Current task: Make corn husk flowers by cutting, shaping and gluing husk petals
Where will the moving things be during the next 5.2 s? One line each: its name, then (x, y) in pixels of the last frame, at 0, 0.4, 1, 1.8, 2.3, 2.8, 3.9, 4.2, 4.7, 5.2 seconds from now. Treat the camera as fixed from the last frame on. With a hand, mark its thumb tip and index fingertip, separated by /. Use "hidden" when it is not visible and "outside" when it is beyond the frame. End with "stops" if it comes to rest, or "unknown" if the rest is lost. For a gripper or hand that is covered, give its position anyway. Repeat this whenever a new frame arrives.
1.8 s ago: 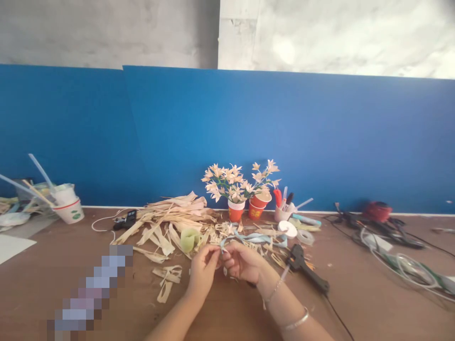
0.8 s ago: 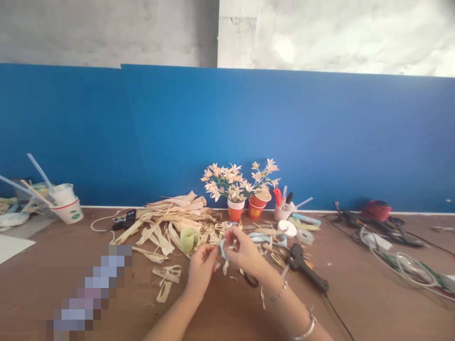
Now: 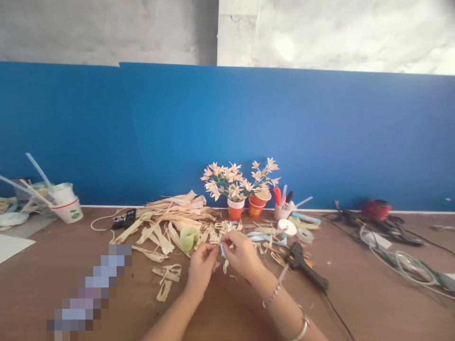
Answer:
right hand: (226, 245)/(222, 245) (225, 246)/(221, 246) (225, 246)/(223, 247) (227, 233)/(223, 233) (224, 239)/(226, 245) (225, 241)/(227, 246) (224, 246)/(224, 246) stops

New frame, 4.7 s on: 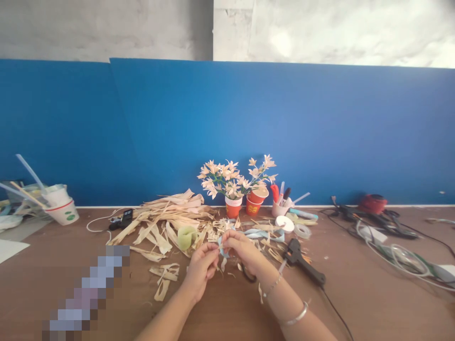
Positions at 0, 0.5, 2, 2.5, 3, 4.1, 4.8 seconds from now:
black hot glue gun: (301, 260) (301, 260) (301, 260) (292, 252) (290, 231) (238, 254) (238, 255)
right hand: (224, 245)/(223, 244) (223, 246)/(223, 246) (223, 240)/(223, 236) (287, 248)/(288, 242) (290, 241)/(293, 237) (233, 257)/(234, 264) (236, 259)/(235, 265)

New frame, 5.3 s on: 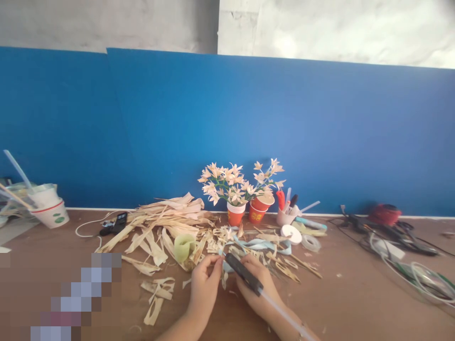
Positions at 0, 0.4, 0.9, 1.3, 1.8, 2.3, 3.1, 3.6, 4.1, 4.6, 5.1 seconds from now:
black hot glue gun: (244, 273) (243, 273) (244, 273) (243, 274) (244, 274) (243, 274) (244, 274) (280, 250) (293, 262) (311, 276) (311, 276)
left hand: (223, 258)/(226, 264) (223, 258)/(226, 263) (223, 258)/(226, 263) (224, 258)/(226, 263) (224, 256)/(226, 262) (224, 257)/(226, 261) (224, 257)/(226, 262) (223, 257)/(224, 262) (216, 253)/(217, 259) (213, 251)/(214, 257) (217, 253)/(219, 260)
right hand: (240, 276)/(240, 283) (240, 275)/(240, 283) (241, 276)/(241, 284) (239, 276)/(239, 283) (239, 276)/(238, 282) (239, 276)/(239, 283) (241, 277)/(240, 281) (280, 262)/(280, 258) (295, 269)/(291, 266) (223, 272)/(219, 275) (224, 254)/(227, 248)

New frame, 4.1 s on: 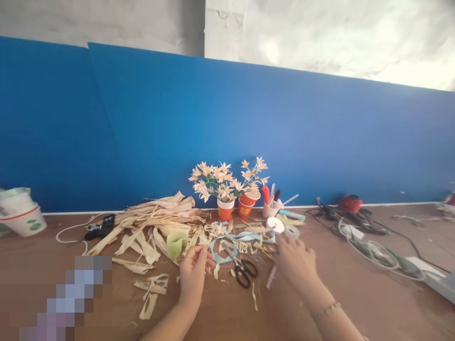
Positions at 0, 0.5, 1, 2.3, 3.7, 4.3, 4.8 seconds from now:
black hot glue gun: (276, 248) (290, 258) stops
right hand: (278, 254)/(275, 253) (214, 264)/(211, 267) (216, 246)/(218, 241) (216, 245)/(216, 245) (219, 246)/(217, 247) (218, 243)/(214, 242) (223, 270)/(215, 272)

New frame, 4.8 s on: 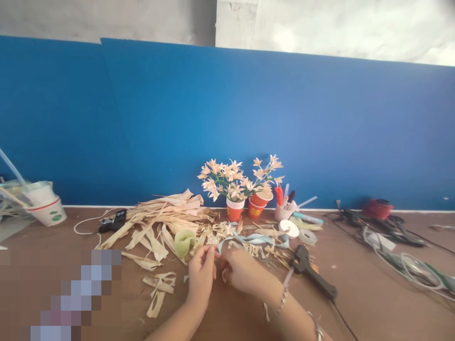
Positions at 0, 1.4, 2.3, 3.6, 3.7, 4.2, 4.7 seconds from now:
right hand: (232, 273)/(224, 274) (222, 247)/(223, 246) (223, 254)/(219, 256) (224, 246)/(222, 246) (224, 246)/(222, 247) (224, 245)/(221, 245) (223, 240)/(224, 239)

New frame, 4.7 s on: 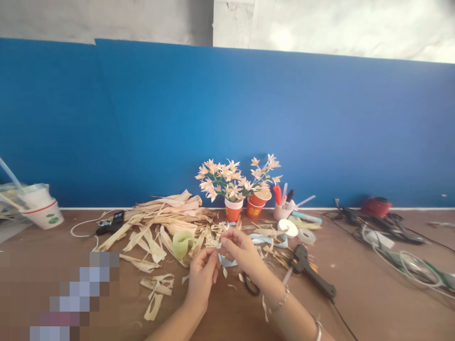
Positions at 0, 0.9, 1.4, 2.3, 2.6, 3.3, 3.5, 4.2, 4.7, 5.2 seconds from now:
black hot glue gun: (306, 266) (306, 266) (306, 266) (306, 266) (306, 266) (306, 266) (306, 266) (303, 265) (269, 235) (235, 264)
right hand: (221, 240)/(222, 240) (224, 246)/(224, 240) (226, 244)/(225, 239) (224, 250)/(224, 239) (225, 250)/(224, 240) (226, 247)/(226, 239) (226, 244)/(226, 238) (327, 284)/(314, 270) (257, 242)/(261, 241) (233, 270)/(230, 270)

